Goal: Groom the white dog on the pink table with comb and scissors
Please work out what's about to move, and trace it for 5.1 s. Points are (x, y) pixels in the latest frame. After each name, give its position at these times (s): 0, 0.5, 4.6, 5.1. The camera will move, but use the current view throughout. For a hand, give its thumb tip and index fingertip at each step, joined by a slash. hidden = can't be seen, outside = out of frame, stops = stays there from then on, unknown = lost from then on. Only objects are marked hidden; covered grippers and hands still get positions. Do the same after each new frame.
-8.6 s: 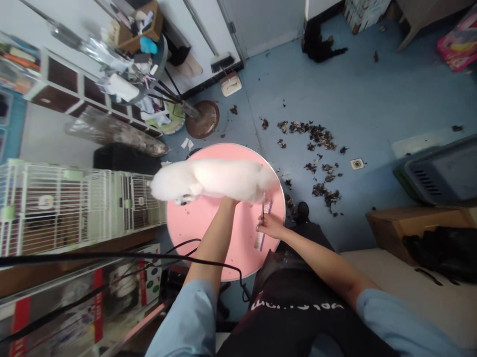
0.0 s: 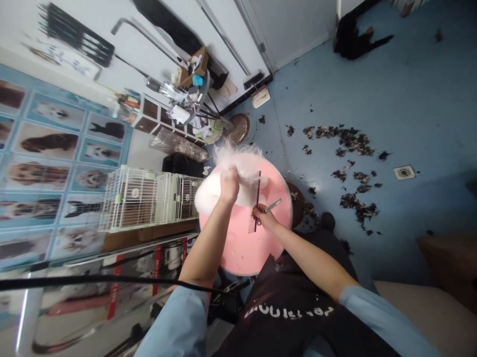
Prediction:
metal grooming scissors: (271, 207) (270, 207) (258, 207) (252, 216)
purple grooming comb: (257, 201) (256, 204) (269, 221) (269, 221)
left hand: (234, 161)/(236, 177) (235, 162)/(236, 179) (219, 173)/(227, 182) (223, 173)/(229, 185)
right hand: (252, 209)/(257, 211) (249, 210)/(254, 213) (249, 222)/(251, 218) (241, 231)/(244, 224)

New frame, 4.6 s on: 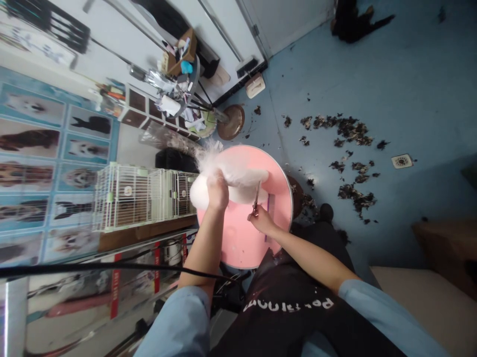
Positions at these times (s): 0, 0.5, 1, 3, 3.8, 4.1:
white fluffy dog: (227, 180) (227, 181) (226, 181) (217, 188) (211, 200) (211, 205)
metal grooming scissors: (256, 200) (251, 210) (251, 209) (312, 180) (299, 223) (292, 236)
left hand: (215, 166)/(224, 175) (219, 165)/(226, 178) (218, 168)/(226, 178) (258, 173)/(258, 175) (282, 242)/(279, 247) (271, 246)/(269, 255)
right hand: (248, 216)/(250, 212) (241, 225)/(243, 218) (243, 225)/(244, 219) (301, 202)/(303, 187) (314, 242)/(301, 218) (305, 250)/(288, 228)

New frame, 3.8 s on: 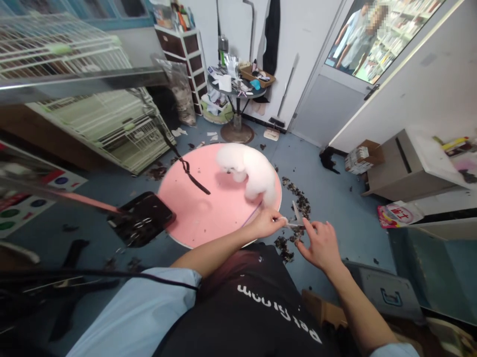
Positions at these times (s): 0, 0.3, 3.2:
metal grooming scissors: (296, 222) (287, 228) (278, 163)
left hand: (286, 225)/(278, 229) (274, 225)/(266, 232) unknown
right hand: (299, 238)/(300, 219) (291, 241)/(289, 221) (282, 175)/(282, 174)

